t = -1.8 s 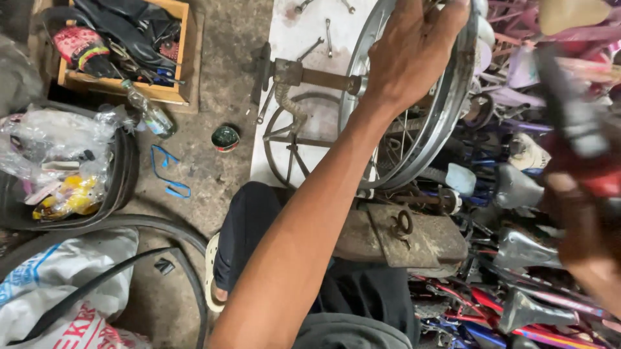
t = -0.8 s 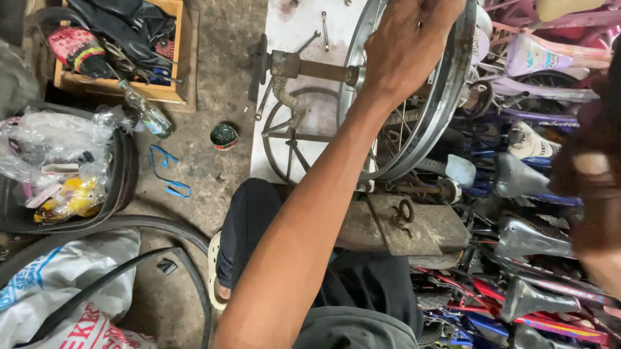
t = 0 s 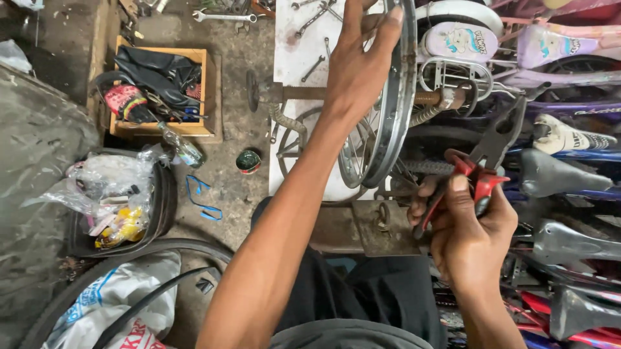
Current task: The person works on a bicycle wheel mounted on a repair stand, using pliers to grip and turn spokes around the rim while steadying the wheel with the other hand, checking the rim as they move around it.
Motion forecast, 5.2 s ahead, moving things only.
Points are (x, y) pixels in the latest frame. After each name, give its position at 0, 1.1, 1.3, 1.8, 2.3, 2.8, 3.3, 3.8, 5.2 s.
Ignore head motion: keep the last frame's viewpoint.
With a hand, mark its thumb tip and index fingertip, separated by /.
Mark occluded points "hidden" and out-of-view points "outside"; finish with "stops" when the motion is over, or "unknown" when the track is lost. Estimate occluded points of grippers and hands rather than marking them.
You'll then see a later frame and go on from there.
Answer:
red-handled pliers: (480, 167) (485, 163) (482, 162) (478, 160) (481, 129) (492, 128) (522, 121) (509, 140) (485, 177)
silver spoked bicycle wheel: (376, 97) (392, 88) (389, 88) (389, 86) (382, 93) (380, 94) (379, 96) (383, 92) (388, 94)
left hand: (401, 21)/outside (418, 105)/(376, 60) (417, 96)/(377, 58) (422, 154)/(378, 86) (412, 157)/(375, 102) (411, 156)/(375, 108) (411, 158)/(378, 111) (412, 163)/(382, 112) (415, 164)/(375, 114)
right hand: (456, 177)/(452, 157) (462, 178)/(456, 154) (462, 176)/(456, 152) (447, 187)/(454, 164) (472, 153)/(492, 113) (498, 154)/(506, 144) (504, 147)/(506, 161) (488, 165)/(490, 168) (483, 182)/(458, 181)

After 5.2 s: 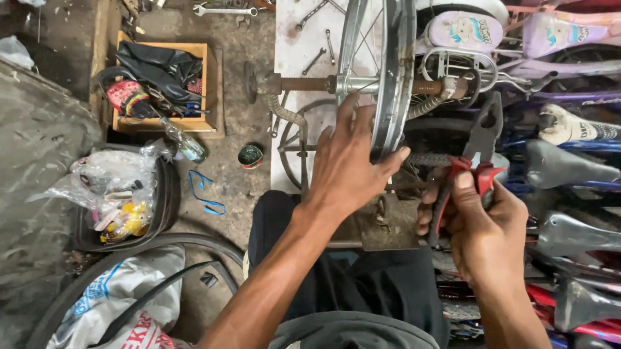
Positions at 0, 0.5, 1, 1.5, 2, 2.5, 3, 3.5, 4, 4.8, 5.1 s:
red-handled pliers: (473, 167) (485, 160) (475, 173) (413, 188) (418, 177) (423, 176) (418, 175) (412, 183) (411, 181) (497, 165) (490, 165)
left hand: (405, 155)/(365, 106) (383, 76)/(349, 57) outside outside/(404, 20) (429, 2)/(405, 14) (425, 1)/(404, 31) (420, 6)/(400, 44) (417, 4)/(403, 44) (407, 8)/(399, 41) outside/(393, 3) (397, 80)/(364, 42)
right hand: (470, 172)/(446, 172) (471, 170)/(451, 165) (473, 183)/(445, 169) (428, 215)/(385, 184) (444, 188)/(397, 180) (444, 179)/(402, 179) (432, 182)/(395, 174) (436, 189)/(390, 183) (431, 185)/(394, 186) (470, 176)/(474, 155) (467, 175)/(468, 154)

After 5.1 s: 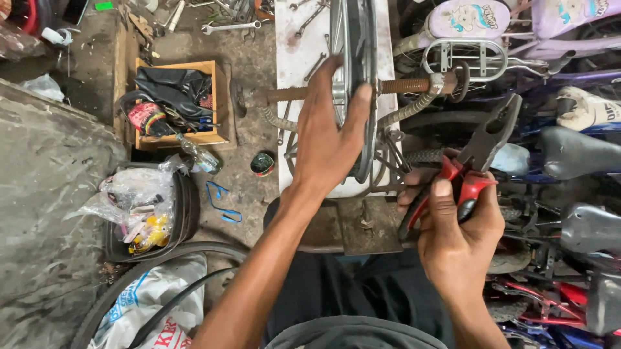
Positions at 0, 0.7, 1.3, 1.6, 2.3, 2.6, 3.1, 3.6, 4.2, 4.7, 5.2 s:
red-handled pliers: (468, 169) (463, 172) (466, 171) (462, 172) (467, 169) (463, 171) (465, 172) (463, 169) (466, 177) (476, 186) (471, 185)
left hand: (365, 87)/(333, 53) (365, 180)/(344, 142) (336, 146)/(333, 124) (341, 158)/(339, 132) (337, 187)/(338, 152) (350, 188)/(354, 153) (355, 142)/(351, 143) (351, 101)/(334, 125) outside (347, 158)/(339, 139) (342, 74)/(340, 67)
right hand: (442, 180)/(447, 157) (438, 184)/(444, 162) (438, 184)/(445, 161) (436, 187)/(443, 162) (441, 185)/(446, 161) (439, 184)/(442, 163) (438, 184)/(440, 161) (435, 184)/(440, 159) (438, 189)/(447, 163) (442, 199)/(457, 172) (442, 198)/(459, 169)

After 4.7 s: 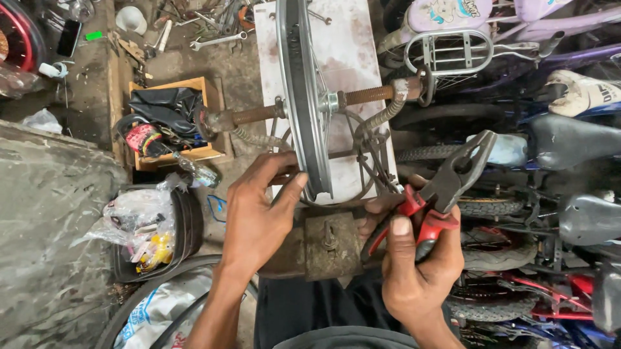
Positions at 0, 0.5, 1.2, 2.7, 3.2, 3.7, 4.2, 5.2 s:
red-handled pliers: (434, 202) (429, 201) (428, 201) (436, 203) (433, 191) (431, 189) (431, 197) (410, 182)
silver spoked bicycle wheel: (307, 102) (302, 104) (299, 97) (308, 94) (309, 74) (307, 82) (310, 87) (301, 109)
left hand: (305, 179)/(295, 160) (286, 97)/(285, 88) (291, 168)/(296, 162) (311, 193)/(318, 179) (313, 146)/(288, 160) outside/(284, 40) (299, 118)/(300, 101) (304, 138)/(310, 120)
right hand: (399, 219)/(416, 187) (399, 217)/(418, 183) (399, 205)/(419, 179) (405, 203)/(425, 182) (404, 196)/(422, 170) (401, 199)/(421, 169) (400, 204)/(421, 172) (393, 196)/(390, 179)

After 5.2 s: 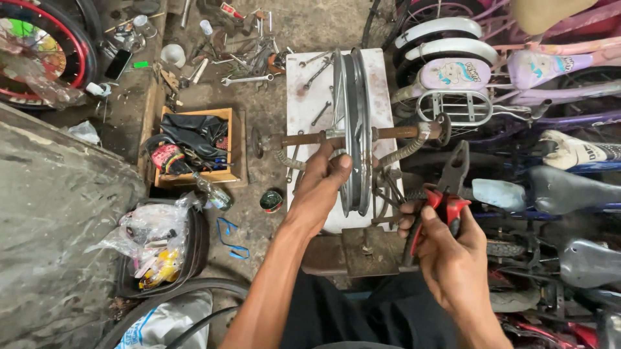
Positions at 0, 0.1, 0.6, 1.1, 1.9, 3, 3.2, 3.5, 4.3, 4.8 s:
red-handled pliers: (444, 200) (441, 195) (433, 188) (424, 214) (386, 173) (385, 166) (418, 142) (390, 163) (423, 188) (418, 173)
silver spoked bicycle wheel: (352, 134) (354, 132) (362, 126) (359, 120) (359, 123) (358, 118) (361, 120) (359, 122) (362, 137) (362, 120)
left hand: (354, 157)/(357, 144) (353, 161)/(351, 145) (360, 106)/(352, 98) (351, 73)/(348, 75) (351, 64)/(346, 76) (353, 58)/(350, 67) (353, 61)/(354, 75) (354, 62)/(354, 73) (384, 77)/(346, 65) (379, 82)/(342, 70)
right hand: (430, 211)/(425, 197) (431, 213)/(421, 201) (437, 197)/(416, 192) (438, 225)/(418, 210) (415, 151)/(392, 162) (410, 146)/(390, 165) (427, 139)/(401, 155) (417, 144)/(391, 162) (425, 191)/(410, 191) (423, 176)/(408, 182)

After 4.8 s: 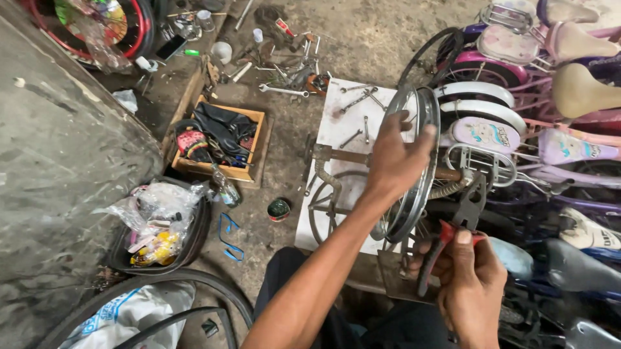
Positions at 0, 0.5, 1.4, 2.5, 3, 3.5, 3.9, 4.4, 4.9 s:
red-handled pliers: (459, 229) (461, 231) (443, 216) (497, 191) (478, 189) (458, 195) (449, 193) (499, 219) (473, 244)
silver spoked bicycle wheel: (408, 165) (407, 165) (408, 167) (416, 165) (414, 168) (417, 165) (421, 164) (421, 163) (416, 168)
left hand: (434, 135)/(400, 116) (426, 133)/(421, 126) (415, 131)/(413, 127) (413, 116)/(413, 110) (414, 116)/(413, 111) (413, 120)/(417, 118) (416, 121)/(419, 119) (417, 122)/(425, 120) (417, 125)/(436, 134)
right hand: (466, 233)/(444, 235) (466, 234)/(447, 232) (470, 223)/(438, 214) (486, 192)/(481, 173) (482, 189)/(472, 170) (467, 198)/(454, 179) (476, 193)/(466, 177) (509, 227)/(492, 191) (469, 252)/(483, 226)

